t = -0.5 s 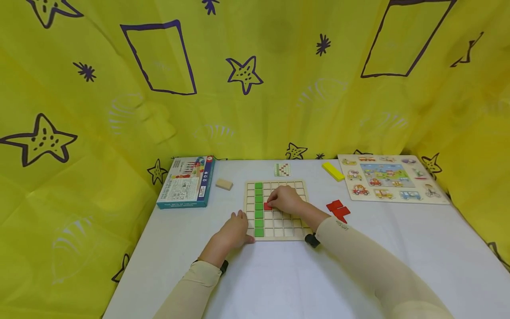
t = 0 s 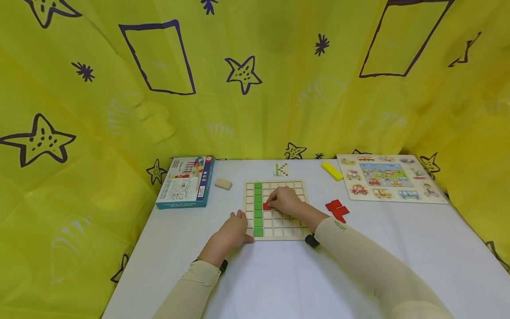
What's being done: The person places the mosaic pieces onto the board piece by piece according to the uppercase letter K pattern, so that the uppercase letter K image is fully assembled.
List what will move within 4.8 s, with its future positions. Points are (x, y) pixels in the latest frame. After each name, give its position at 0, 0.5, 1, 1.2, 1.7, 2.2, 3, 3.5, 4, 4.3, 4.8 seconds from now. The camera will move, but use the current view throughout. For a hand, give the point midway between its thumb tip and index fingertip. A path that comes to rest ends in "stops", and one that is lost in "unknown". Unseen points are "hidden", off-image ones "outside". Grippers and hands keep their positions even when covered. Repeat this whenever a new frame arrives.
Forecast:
red square mosaic tile: (336, 204) (336, 204) (336, 203) (336, 203) (337, 203) (337, 203) (329, 191) (295, 192) (278, 197) stops
right hand: (271, 205) (279, 199) (317, 197) (330, 198) (340, 203) (341, 205) (332, 191) (298, 191) (280, 196) stops

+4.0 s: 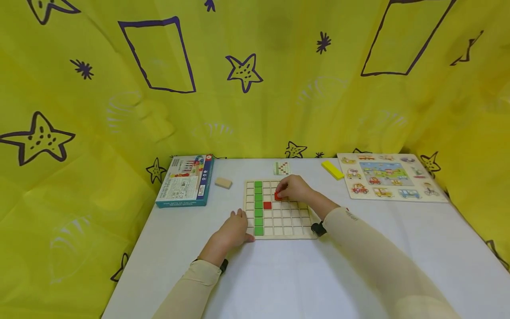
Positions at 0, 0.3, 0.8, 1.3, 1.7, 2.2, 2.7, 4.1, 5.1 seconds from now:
red square mosaic tile: (331, 205) (331, 205) (331, 205) (331, 205) (331, 205) (330, 205) (330, 204) (290, 187) (284, 189)
right hand: (281, 195) (278, 196) (278, 197) (290, 194) (315, 195) (329, 206) (330, 207) (293, 187) (286, 189)

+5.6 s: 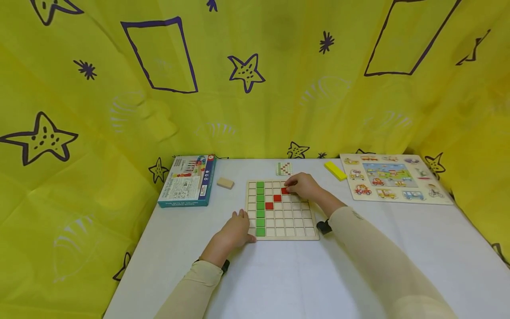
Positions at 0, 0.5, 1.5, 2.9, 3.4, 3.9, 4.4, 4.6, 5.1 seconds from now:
red square mosaic tile: (348, 213) (348, 213) (347, 212) (294, 181) stops
right hand: (290, 188) (312, 190) (350, 214) (297, 180) (295, 182) (301, 181) (330, 197) (339, 206) (344, 215)

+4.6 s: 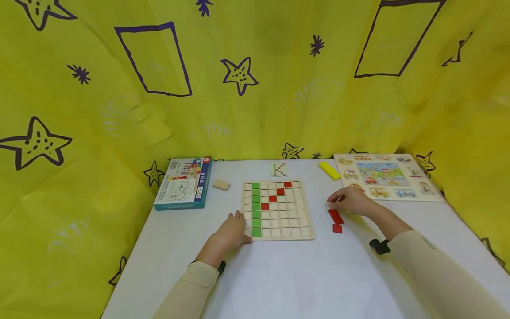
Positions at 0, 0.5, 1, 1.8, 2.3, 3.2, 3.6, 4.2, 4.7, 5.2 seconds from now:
red square mosaic tile: (334, 213) (334, 212) (318, 209) (276, 214) stops
red square mosaic tile: (338, 220) (338, 220) (338, 220) (338, 220) (338, 220) (338, 220) (338, 220) (338, 219) (320, 215) (290, 221)
right hand: (333, 205) (338, 213) (323, 208) (280, 212) (277, 213) (308, 209) (335, 217) (342, 221) (324, 214) (294, 219)

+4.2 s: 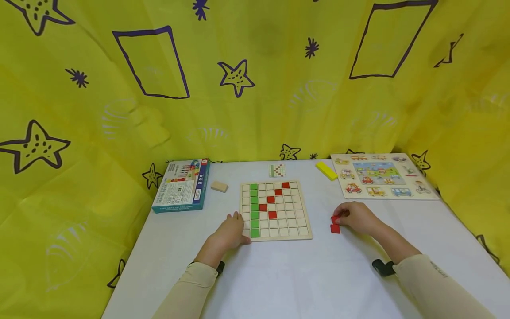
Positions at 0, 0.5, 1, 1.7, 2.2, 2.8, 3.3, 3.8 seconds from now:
red square mosaic tile: (335, 219) (317, 215) (288, 221) (283, 223) stops
right hand: (339, 221) (322, 213) (292, 219) (286, 222) (289, 220) (324, 220) (338, 229) (338, 230)

